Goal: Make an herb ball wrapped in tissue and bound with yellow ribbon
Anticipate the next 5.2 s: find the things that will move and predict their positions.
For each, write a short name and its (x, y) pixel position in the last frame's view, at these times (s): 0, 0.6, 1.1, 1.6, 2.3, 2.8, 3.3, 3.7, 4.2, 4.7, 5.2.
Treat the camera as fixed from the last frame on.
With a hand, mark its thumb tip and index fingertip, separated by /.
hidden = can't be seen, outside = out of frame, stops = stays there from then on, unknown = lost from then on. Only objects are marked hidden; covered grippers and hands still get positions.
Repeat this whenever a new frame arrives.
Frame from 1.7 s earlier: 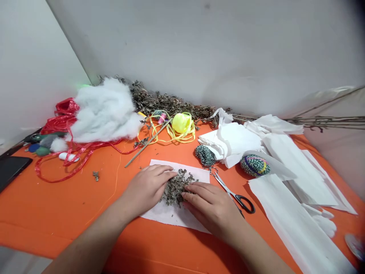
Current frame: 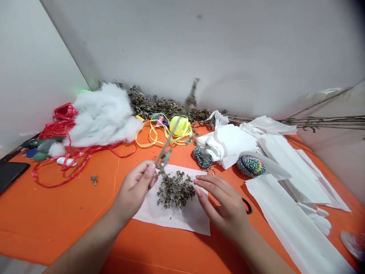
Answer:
black-handled scissors: (234, 194) (234, 194) (234, 194) (234, 194) (234, 194) (234, 194) (234, 194) (230, 203) (203, 185) (184, 202) (189, 195)
dried herb stalk: (175, 127) (233, 180) (233, 177) (228, 161) (139, 145) stops
small dried herb sprig: hidden (246, 210) (247, 210) (243, 189) (203, 201) (202, 188) (167, 173) (167, 185) (168, 183) (178, 198) (176, 196)
left hand: (155, 166)/(155, 180) (182, 200)/(185, 207) (182, 200)/(184, 207) (184, 200)/(185, 209) (200, 243)/(202, 228) (178, 193)/(184, 201) (170, 178)/(173, 175) (166, 180)/(168, 177) (167, 177)/(168, 175) (177, 198)/(174, 197) (174, 194)/(170, 189)
right hand: (200, 192)/(194, 184) (209, 191)/(203, 189) (211, 190)/(202, 191) (198, 207)/(187, 209) (214, 188)/(210, 185) (207, 210)/(193, 206) (210, 204)/(207, 195) (241, 212)/(242, 212) (204, 199)/(210, 180) (186, 215)/(191, 194) (197, 202)/(201, 201)

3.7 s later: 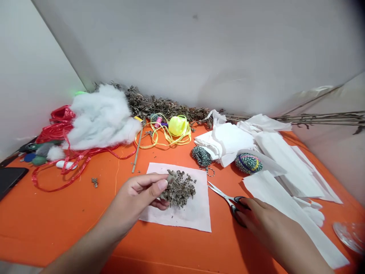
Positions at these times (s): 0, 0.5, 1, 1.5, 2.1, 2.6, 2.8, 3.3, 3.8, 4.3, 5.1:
black-handled scissors: (229, 200) (203, 184) (185, 201) (190, 194) (188, 200) (191, 193) (192, 191) (189, 194) (188, 193) stops
small dried herb sprig: (169, 185) (169, 183) (179, 197) (178, 195) (181, 197) (177, 192) (175, 186) (174, 191) (174, 191) (174, 190) (174, 186)
left hand: (168, 180)/(168, 177) (168, 177)/(169, 175) (179, 198)/(175, 196) (176, 194)/(171, 189) (176, 191)/(174, 184) (173, 191)/(171, 183) (171, 184)/(168, 177) (174, 189)/(171, 180) (173, 188)/(170, 178) stops
right hand: (240, 208)/(241, 208) (204, 197)/(210, 179) (187, 213)/(191, 193) (197, 200)/(201, 199) (198, 208)/(197, 201) (194, 199)/(201, 199) (192, 201)/(200, 196) (196, 201)/(200, 203) (195, 201)/(199, 202) (194, 202)/(198, 202) (190, 203)/(194, 193)

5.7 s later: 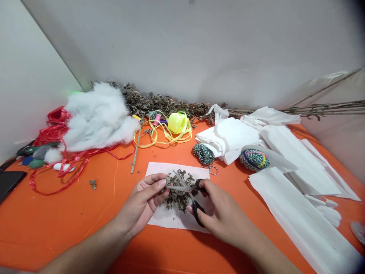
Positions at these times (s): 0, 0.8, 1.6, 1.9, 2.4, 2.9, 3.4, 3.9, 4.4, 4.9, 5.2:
black-handled scissors: (190, 193) (188, 198) (190, 192) (187, 195) (188, 195) (187, 195) (189, 196) (189, 192) (186, 198) (187, 199) (190, 196)
small dried herb sprig: (171, 183) (178, 193) (174, 191) (174, 188) (175, 192) (173, 187) (175, 193) (172, 183) (179, 194) (180, 198) (171, 186)
left hand: (166, 183)/(163, 177) (174, 192)/(170, 186) (172, 189)/(167, 183) (170, 186)/(166, 182) (173, 191)/(167, 186) (169, 185)/(165, 181) (173, 190)/(167, 182) (168, 184)/(163, 178) (177, 194)/(173, 190) (179, 195)/(173, 189) (169, 185)/(165, 181)
right hand: (192, 204)/(198, 197) (193, 212)/(195, 202) (200, 200)/(201, 200) (191, 209)/(194, 196) (199, 203)/(200, 202) (193, 207)/(197, 198) (200, 204)/(201, 202) (194, 205)/(197, 195) (188, 212)/(195, 198) (195, 206)/(198, 203) (191, 202)/(200, 200)

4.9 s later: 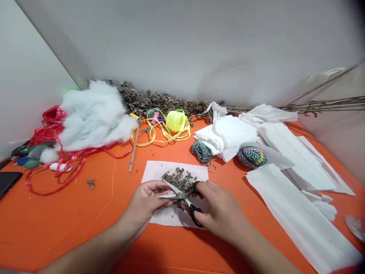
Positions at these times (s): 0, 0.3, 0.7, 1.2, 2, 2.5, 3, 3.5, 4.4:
small dried herb sprig: (178, 196) (169, 185) (175, 191) (171, 184) (173, 186) (174, 188) (173, 191) (174, 189) (174, 188)
left hand: (177, 193)/(171, 187) (167, 184)/(163, 179) (173, 191)/(168, 187) (168, 183)/(165, 178) (170, 186)/(162, 176) (171, 186)/(168, 184) (172, 187)/(166, 182) (173, 187)/(167, 180) (171, 187)/(164, 176)

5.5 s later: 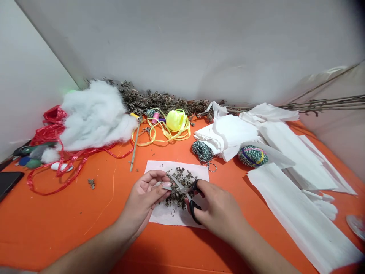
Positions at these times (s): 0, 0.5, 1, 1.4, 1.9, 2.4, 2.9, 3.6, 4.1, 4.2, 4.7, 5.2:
black-handled scissors: (187, 193) (188, 194) (187, 193) (186, 192) (189, 192) (190, 191) (191, 190) (201, 187) (215, 169) (216, 173) stops
small dried herb sprig: (173, 186) (174, 188) (172, 184) (172, 186) (168, 180) (171, 183) (172, 185) (171, 179) hidden hidden hidden hidden
left hand: (171, 184)/(164, 175) (173, 187)/(166, 178) (168, 181)/(161, 174) (171, 183)/(163, 174) (165, 176)/(163, 174) (169, 183)/(163, 176) (180, 189)/(173, 178) (171, 179)/(167, 177) (171, 189)/(176, 174) (171, 189)/(176, 178) (126, 168)/(128, 159) (128, 163)/(127, 166)
right hand: (195, 203)/(198, 200) (200, 200)/(203, 204) (196, 202)/(200, 199) (198, 202)/(201, 200) (203, 199)/(204, 202) (202, 197)/(203, 199) (205, 192)/(206, 197) (217, 194)/(216, 194) (223, 182)/(221, 177) (224, 183)/(223, 180) (224, 184)/(228, 186) (224, 185)/(227, 185)

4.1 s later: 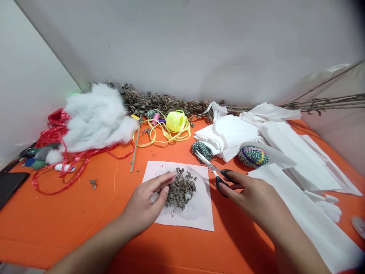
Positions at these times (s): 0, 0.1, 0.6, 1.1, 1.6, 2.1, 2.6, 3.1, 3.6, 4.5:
black-handled scissors: (214, 170) (216, 174) (216, 176) (215, 176) (215, 177) (214, 176) (215, 177) (217, 179) stops
left hand: (170, 190)/(175, 174) (170, 190)/(175, 178) (126, 168)/(128, 160) (128, 164)/(128, 167) (135, 170)/(137, 171) (157, 172)/(156, 171) (153, 153)/(151, 156) (173, 191)/(176, 183) (173, 209)/(177, 179) (161, 185)/(171, 175)
right hand: (222, 183)/(221, 178) (223, 183)/(223, 180) (224, 185)/(228, 186) (223, 185)/(226, 185) (223, 185)/(225, 186) (222, 185)/(225, 186) (223, 186)/(225, 186) (229, 187)/(236, 195) (183, 204)/(180, 197) (175, 211)/(176, 215)

